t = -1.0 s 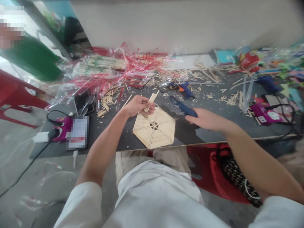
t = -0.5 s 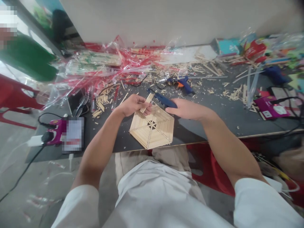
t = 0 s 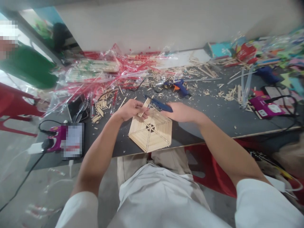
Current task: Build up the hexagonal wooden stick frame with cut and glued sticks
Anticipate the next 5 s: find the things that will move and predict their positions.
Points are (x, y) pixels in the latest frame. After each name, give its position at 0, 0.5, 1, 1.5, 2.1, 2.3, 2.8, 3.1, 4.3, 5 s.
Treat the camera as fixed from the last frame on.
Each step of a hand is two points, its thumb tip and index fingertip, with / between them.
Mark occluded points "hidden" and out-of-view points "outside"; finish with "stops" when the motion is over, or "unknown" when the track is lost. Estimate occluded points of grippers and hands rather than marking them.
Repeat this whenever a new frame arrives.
blue cutting pliers: (161, 106) (161, 105) (168, 106) (189, 109) (203, 108) (204, 107) stops
small bunch of short wooden sticks: (144, 107) (146, 107) (137, 98) (120, 92) (135, 103) (136, 109) stops
long wooden stick: hidden hidden hidden (127, 107) (127, 107) (127, 107) (127, 107) (128, 109) (136, 67) (144, 85)
short wooden stick: hidden hidden hidden hidden hidden (134, 99) (127, 98) (127, 104) (133, 60) (139, 80)
left hand: (151, 112)/(147, 112) (151, 112)/(148, 112) (141, 100)/(142, 100) (121, 91)/(124, 91) (135, 103)/(131, 108) (134, 104)/(129, 109) (127, 101)/(126, 105) (128, 108)/(123, 111) (141, 64)/(132, 70) (142, 84)/(140, 84)
right hand: (159, 112)/(163, 114) (159, 110)/(168, 115) (167, 110)/(176, 115) (189, 115)/(199, 110) (204, 112)/(217, 104) (202, 111)/(212, 104) (157, 95)/(156, 99) (158, 95)/(161, 99) (160, 95)/(159, 96) (132, 67)/(142, 75)

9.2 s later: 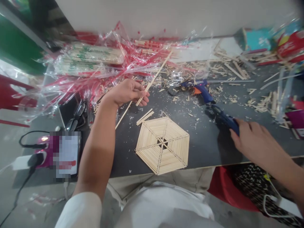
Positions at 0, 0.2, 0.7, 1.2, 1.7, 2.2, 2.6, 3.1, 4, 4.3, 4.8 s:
blue cutting pliers: (227, 121) (205, 121) (167, 97) (169, 97) (164, 97) (164, 91) (165, 98) (173, 111) stops
long wooden stick: (155, 78) (158, 78) (160, 85) (164, 85) (160, 87) (156, 75) (156, 75) (156, 75) (154, 62) (162, 64) (157, 80)
short wooden stick: (143, 96) (144, 98) (147, 101) (147, 101) (146, 101) (144, 99) (132, 103) (142, 104) (150, 90) (153, 82) (150, 86)
left hand: (151, 96)/(146, 97) (152, 97)/(147, 99) (154, 102)/(149, 103) (155, 101)/(150, 105) (152, 100)/(149, 104) (151, 100)/(147, 104) (135, 103)/(132, 108) (137, 109)/(136, 112) (147, 95)/(149, 95) (153, 90)/(153, 87) (155, 92)/(148, 91)
right hand: (229, 129)/(229, 119) (200, 129)/(207, 130) (165, 108)/(166, 109) (168, 108)/(172, 112) (162, 102)/(174, 113) (165, 98)/(172, 111) (168, 104)/(177, 109) (169, 114)/(178, 109) (155, 65)/(159, 72) (152, 71)/(157, 69) (147, 88)/(150, 90)

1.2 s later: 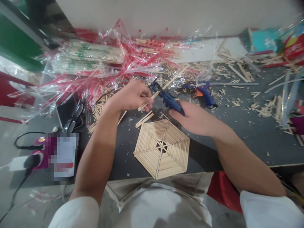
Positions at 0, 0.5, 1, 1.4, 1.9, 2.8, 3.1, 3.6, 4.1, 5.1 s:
blue cutting pliers: (170, 101) (165, 100) (164, 94) (165, 101) (174, 114) stops
long wooden stick: (164, 87) (160, 88) (156, 76) (156, 76) (156, 76) (155, 62) (163, 65) (157, 82) (157, 85) (157, 84)
short wooden stick: (146, 103) (146, 103) (144, 101) (132, 104) (142, 106) (151, 92) (153, 84) (150, 87) (150, 91) hidden
left hand: (155, 103)/(149, 107) (152, 102)/(148, 107) (151, 102)/(147, 106) (134, 105)/(131, 110) (137, 111)/(135, 113) (146, 97)/(149, 97) (153, 92)/(154, 89) (155, 94)/(148, 92) (154, 97)/(150, 95) (158, 98)/(155, 95)
right hand: (168, 111)/(173, 115) (162, 105)/(174, 115) (165, 101)/(172, 113) (168, 106)/(177, 111) (169, 116)/(179, 111) (156, 65)/(160, 72) (153, 72)/(158, 69) (147, 90)/(150, 91) (149, 87)/(152, 90) (146, 88)/(157, 91)

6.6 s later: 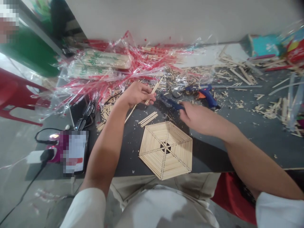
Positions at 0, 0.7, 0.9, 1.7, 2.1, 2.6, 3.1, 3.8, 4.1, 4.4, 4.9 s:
blue cutting pliers: (172, 104) (178, 104) (178, 105) (175, 104) (172, 102) (175, 100) (175, 104) (185, 112) (186, 112) (190, 116) (190, 116)
long wooden stick: (153, 91) (160, 103) (161, 103) (161, 104) (162, 104) (155, 104) (150, 114) stops
long wooden stick: (130, 114) (130, 114) (130, 114) (130, 114) (130, 114) (130, 114) (130, 114) (129, 117) (136, 115) (158, 98) (180, 60)
short wooden stick: (150, 96) (156, 103) (157, 103) (156, 103) (156, 104) (149, 104) (141, 96) (135, 100) (138, 92) (148, 71) (150, 95)
left hand: (157, 101)/(154, 98) (161, 109)/(158, 110) (161, 109)/(158, 110) (160, 108)/(158, 110) (160, 107)/(157, 111) (146, 109)/(145, 114) (139, 103)/(139, 106) (133, 115)/(130, 111) (139, 106)/(134, 106) (157, 84)/(152, 91) (150, 104)/(147, 106)
right hand: (180, 112)/(180, 112) (176, 112)/(179, 113) (176, 113)/(179, 115) (170, 109)/(178, 117) (173, 105)/(180, 118) (175, 104)/(183, 115) (175, 108)/(184, 112) (182, 117)/(196, 112) (182, 115)/(190, 110) (164, 107)/(148, 109) (175, 75)/(173, 81)

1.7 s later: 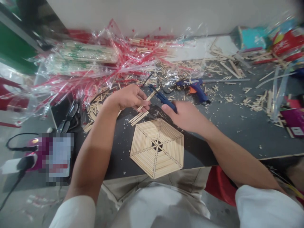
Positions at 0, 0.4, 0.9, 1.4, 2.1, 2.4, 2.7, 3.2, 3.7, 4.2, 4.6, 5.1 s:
blue cutting pliers: (164, 101) (162, 98) (165, 96) (165, 100) (176, 108) (177, 108) (178, 116) stops
long wooden stick: (147, 101) (146, 101) (140, 101) (139, 113) stops
long wooden stick: (119, 114) (119, 114) (119, 114) (119, 114) (115, 117) (118, 114) (136, 93) (159, 46) (166, 63) (161, 65) (153, 71) (150, 72)
short wooden stick: (146, 100) (145, 101) (138, 101) (129, 93) (124, 98) (125, 89) (132, 64) (139, 92) (144, 101) (147, 82) (150, 90) hidden
left hand: (150, 105)/(148, 108) (149, 104)/(147, 108) (135, 107)/(134, 112) (127, 101)/(128, 104) (123, 113)/(119, 109) (127, 103)/(121, 104) (143, 79)/(139, 87) (139, 101)/(136, 103) (147, 106)/(141, 108) (145, 90)/(151, 89) (149, 98)/(156, 90) (151, 99)/(157, 87)
right hand: (160, 106)/(169, 113) (163, 101)/(171, 114) (165, 100)/(173, 111) (165, 105)/(175, 108) (173, 113)/(187, 107) (173, 112)/(180, 106) (152, 105)/(136, 107) (161, 69)/(161, 75) (163, 77)/(165, 83) (151, 78)/(158, 82) (146, 83)/(149, 84) (145, 91)/(150, 91)

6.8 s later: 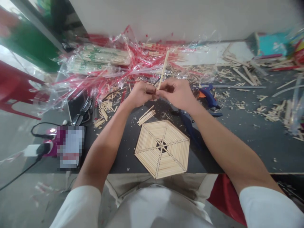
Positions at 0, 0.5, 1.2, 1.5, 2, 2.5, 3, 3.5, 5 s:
blue cutting pliers: (187, 120) (187, 120) (187, 120) (187, 120) (191, 116) (191, 104) (174, 104) (176, 102) (171, 100)
long wooden stick: (162, 73) (167, 70) (172, 69) (165, 72) (166, 81) (166, 88) (167, 91) (167, 90) (156, 94)
short wooden stick: hidden hidden (152, 94) (149, 93) (151, 99) (152, 102) (152, 105) (152, 103) (154, 94)
left hand: (159, 98)/(153, 100) (161, 96)/(158, 98) (162, 96)/(160, 96) (157, 96)/(155, 95) (157, 101)/(154, 101) (158, 105)/(155, 106) (159, 109)/(155, 109) (160, 106)/(155, 108) (157, 102)/(153, 107)
right hand: (155, 94)/(159, 93) (155, 89)/(160, 91) (156, 89)/(160, 91) (185, 105)/(183, 103) (195, 126)/(197, 109) (184, 115)/(194, 119) (170, 115)/(178, 117) (172, 113)/(182, 118) (169, 110)/(178, 116)

